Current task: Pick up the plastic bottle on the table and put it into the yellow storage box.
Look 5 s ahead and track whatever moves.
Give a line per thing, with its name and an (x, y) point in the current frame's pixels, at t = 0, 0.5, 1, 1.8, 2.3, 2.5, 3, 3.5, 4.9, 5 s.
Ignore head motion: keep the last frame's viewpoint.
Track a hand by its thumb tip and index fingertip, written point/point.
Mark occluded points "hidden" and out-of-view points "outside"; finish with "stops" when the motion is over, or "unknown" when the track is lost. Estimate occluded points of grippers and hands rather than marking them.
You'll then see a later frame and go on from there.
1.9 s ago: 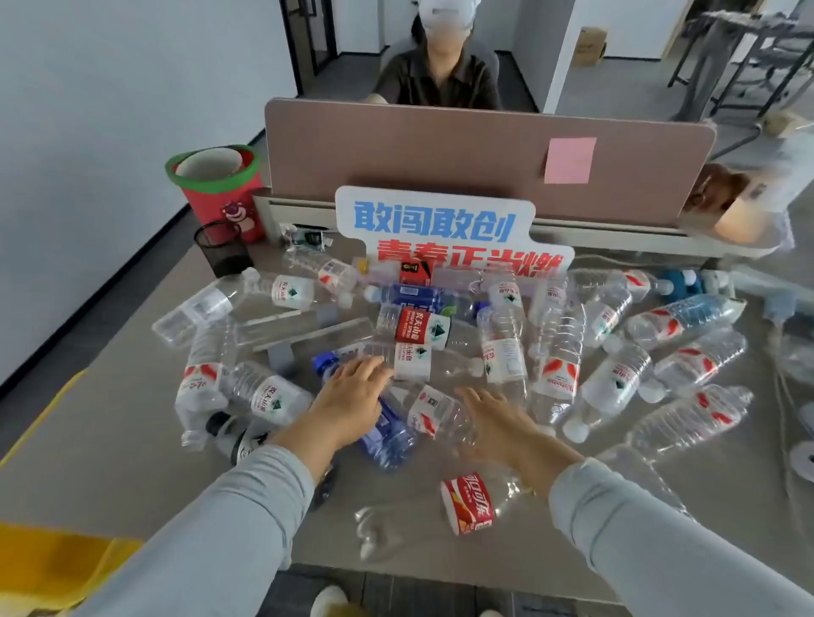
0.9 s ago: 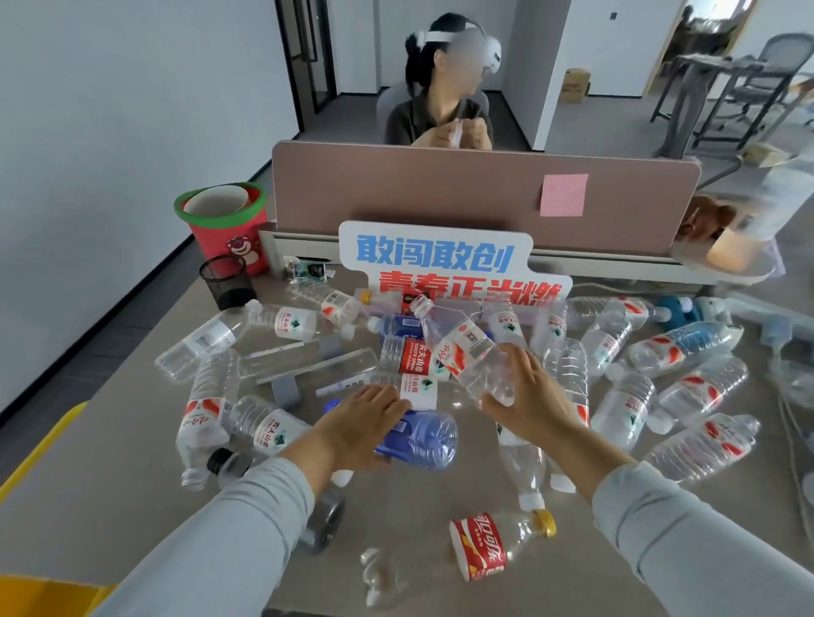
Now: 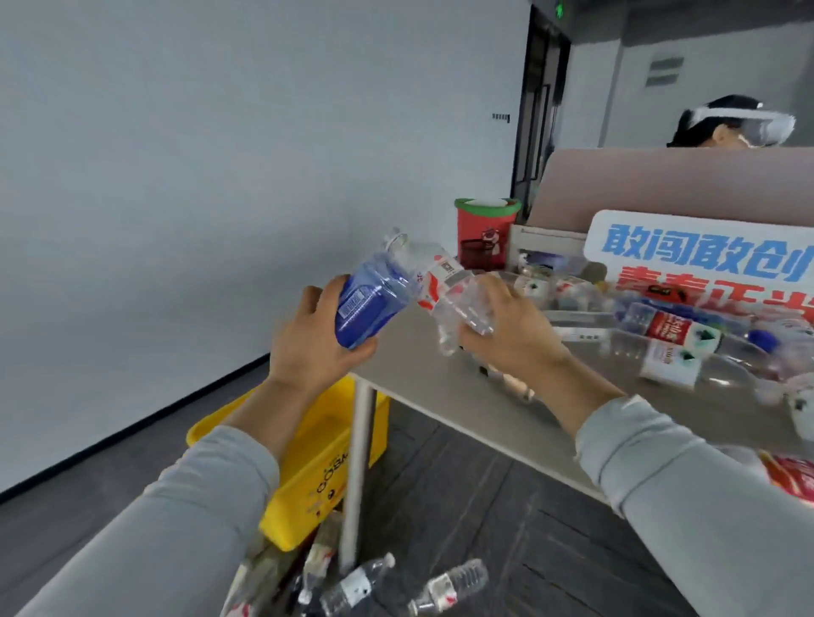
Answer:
blue-label plastic bottle: (371, 299) (190, 395) (192, 396) (264, 491) stops
clear bottle with red and white label: (439, 282) (241, 386) (241, 420) (313, 420) (334, 420) stops
dark bottle with tan label and black cap: (511, 384) (511, 384) (511, 384) (511, 384) (511, 384) (511, 384) (522, 378) (540, 371) (318, 273) (277, 277)
cola bottle with red label and yellow cap: (776, 473) (776, 473) (776, 473) (776, 473) (776, 473) (776, 473) (776, 473) (776, 473) (401, 296) (360, 287)
left hand: (375, 339)/(345, 277) (164, 419)/(112, 393) (172, 400)/(129, 383) (252, 346)/(233, 320) (337, 312)/(332, 292) (401, 310)/(398, 288) (504, 401)/(529, 343) (521, 401)/(543, 345) (316, 315)/(297, 263) (278, 313)/(254, 269)
right hand: (457, 321)/(474, 277) (248, 416)/(264, 369) (228, 385)/(237, 351) (294, 318)/(296, 294) (366, 315)/(369, 289) (440, 304)/(445, 277) (600, 331)/(609, 292) (687, 408)/(702, 360) (402, 317)/(409, 266) (360, 309)/(367, 260)

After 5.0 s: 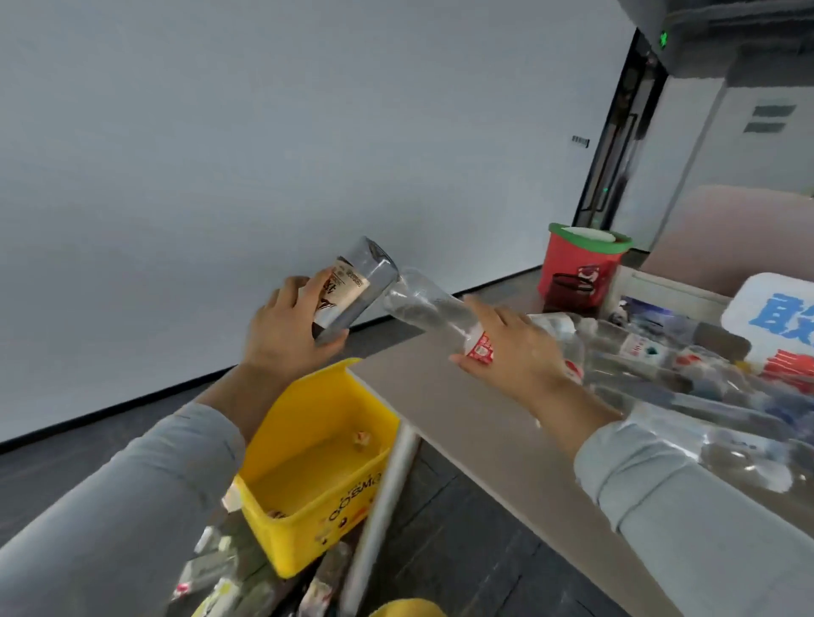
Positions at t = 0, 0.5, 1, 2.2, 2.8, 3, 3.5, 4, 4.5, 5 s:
dark bottle with tan label and black cap: (347, 288) (228, 328) (286, 331) hidden hidden hidden hidden (355, 457) stops
cola bottle with red label and yellow cap: (458, 326) (327, 309) (326, 453) stops
clear ribbed bottle with red and white label: (549, 378) (549, 378) (549, 378) (549, 378) (549, 378) (548, 391) (548, 348) (441, 285) (259, 300) (258, 337)
clear bottle with white and green label: (641, 422) (641, 422) (641, 422) (641, 422) (641, 422) (641, 422) (645, 426) (533, 346) (334, 286) (297, 448)
left hand: (344, 334)/(325, 275) (226, 349)/(201, 302) (285, 346)/(265, 302) (488, 335)/(484, 306) (573, 358)/(583, 351) (576, 371)/(570, 378) (549, 376)/(544, 325) (441, 314)/(435, 265) (258, 316)/(239, 279) (255, 341)/(240, 308)
right hand: (449, 351)/(467, 289) (310, 314)/(324, 270) (322, 310)/(335, 289) (558, 323)/(571, 295) (693, 408)/(705, 374) (698, 416)/(708, 383) (660, 457)/(670, 390) (540, 378)/(558, 318) (340, 308)/(347, 263) (319, 315)/(328, 290)

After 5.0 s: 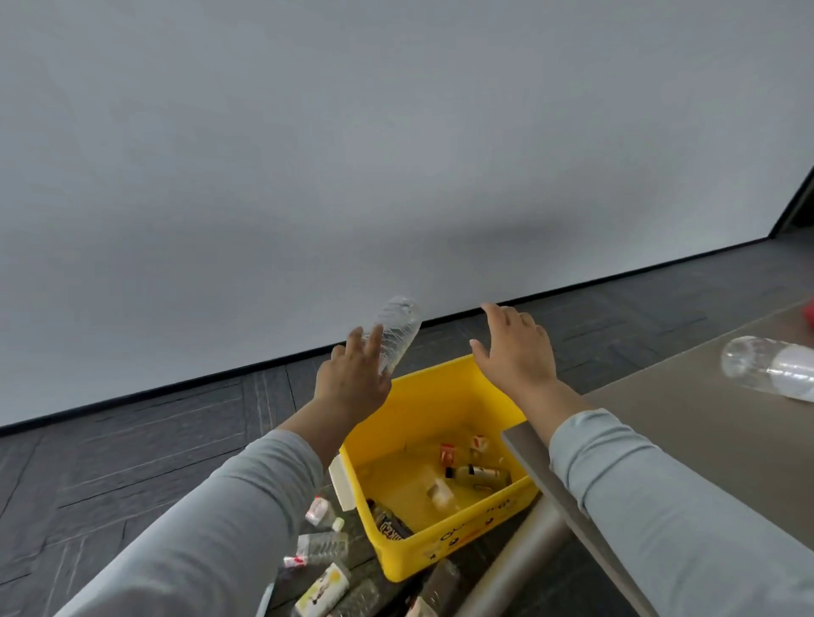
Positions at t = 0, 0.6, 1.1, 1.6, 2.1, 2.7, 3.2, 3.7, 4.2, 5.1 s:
clear ribbed bottle with red and white label: (392, 337) (460, 453) stops
clear bottle with white label and white cap: (782, 369) (782, 369) (782, 369) outside outside (812, 376) (513, 299) (381, 315) (428, 426) hidden
clear cylindrical bottle with gray cap and white label: outside outside outside outside outside outside (738, 383) (507, 417) (476, 482) (476, 482)
left hand: (391, 362)/(378, 318) (487, 337)/(478, 310) (754, 375)/(740, 329) outside outside outside (544, 342)/(511, 292) (386, 349)/(355, 305) (458, 350)/(433, 300) outside
right hand: (472, 338)/(486, 303) (555, 348)/(564, 314) outside outside outside outside (708, 405)/(729, 338) (499, 339)/(510, 296) (530, 334)/(541, 302) outside

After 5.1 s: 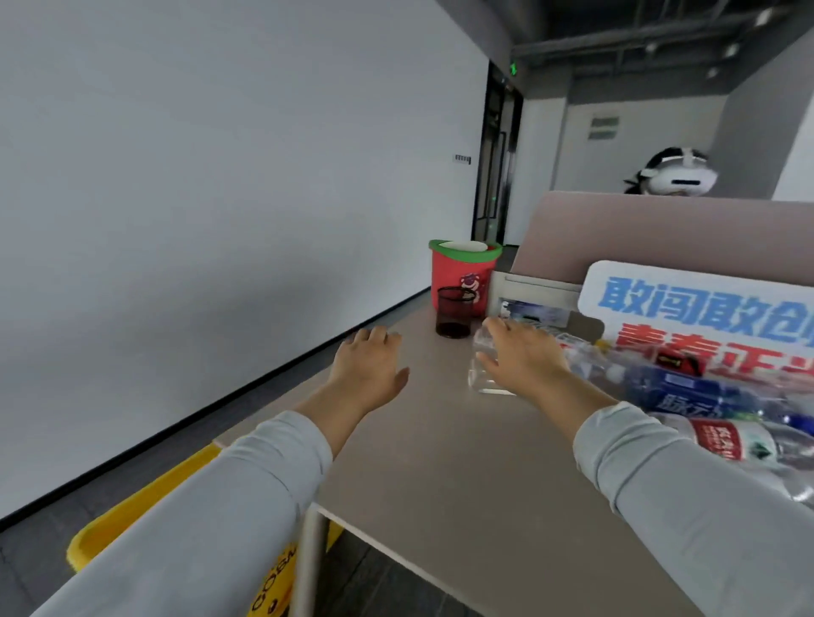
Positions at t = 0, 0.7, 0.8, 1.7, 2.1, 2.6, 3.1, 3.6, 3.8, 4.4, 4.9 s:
clear bottle with white and green label: (767, 501) (767, 501) (786, 505) (751, 445) (701, 440) (477, 354) (183, 361) (107, 403) (118, 404) (172, 447) (166, 512)
clear bottle with white and green label: outside outside outside outside outside (567, 352) (278, 351) (195, 369) (211, 377) (199, 563) (199, 563)
left hand: (412, 361)/(397, 332) (777, 498)/(748, 429) (799, 526)/(766, 441) (752, 471)/(738, 381) (710, 464)/(696, 378) (483, 374)/(464, 311) (197, 378)/(162, 333) (121, 418)/(78, 383) (132, 418)/(92, 384) (181, 421)/(146, 390) (161, 407)/(135, 384)
right hand: (477, 346)/(486, 320) outside outside outside outside (570, 384)/(583, 327) (277, 371)/(276, 331) (187, 384)/(184, 350) (192, 382)/(199, 351) (195, 376)/(202, 354) (196, 378)/(205, 356)

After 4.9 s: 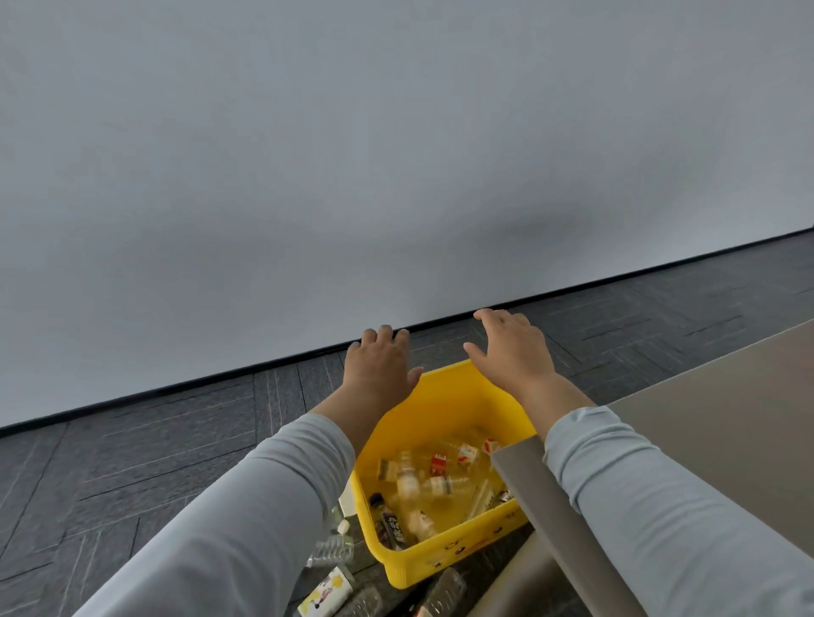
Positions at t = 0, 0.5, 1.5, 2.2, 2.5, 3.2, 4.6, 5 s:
large clear bottle with red and white label: hidden hidden hidden hidden hidden hidden outside (523, 339)
clear bottle with red swirl label and white cap: hidden hidden hidden hidden hidden hidden (681, 382) (412, 319)
left hand: (424, 360)/(403, 322) (570, 357)/(546, 305) unknown
right hand: (464, 338)/(476, 311) (689, 380)/(706, 335) unknown

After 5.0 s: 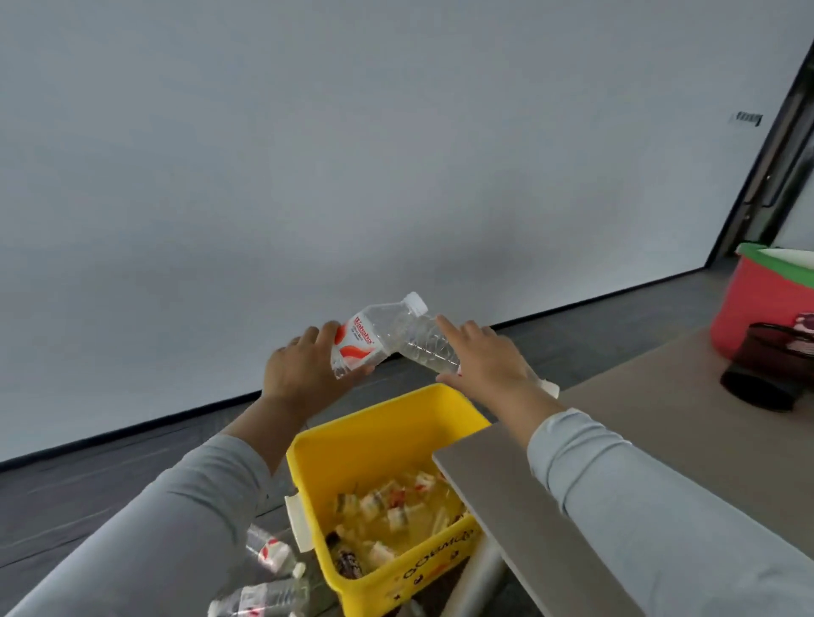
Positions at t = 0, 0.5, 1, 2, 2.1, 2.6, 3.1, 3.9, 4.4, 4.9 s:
large clear bottle with red and white label: (452, 355) (414, 473) hidden hidden hidden hidden hidden hidden hidden hidden
clear bottle with red swirl label and white cap: (360, 341) (332, 372) (392, 473) hidden hidden hidden hidden hidden hidden hidden
left hand: (372, 362)/(339, 317) (344, 387)/(309, 360) (394, 374)/(375, 342) (689, 406)/(654, 383) (796, 444)/(749, 408) outside unknown
right hand: (434, 370)/(438, 310) (412, 358)/(422, 326) (416, 359)/(427, 327) outside outside unknown

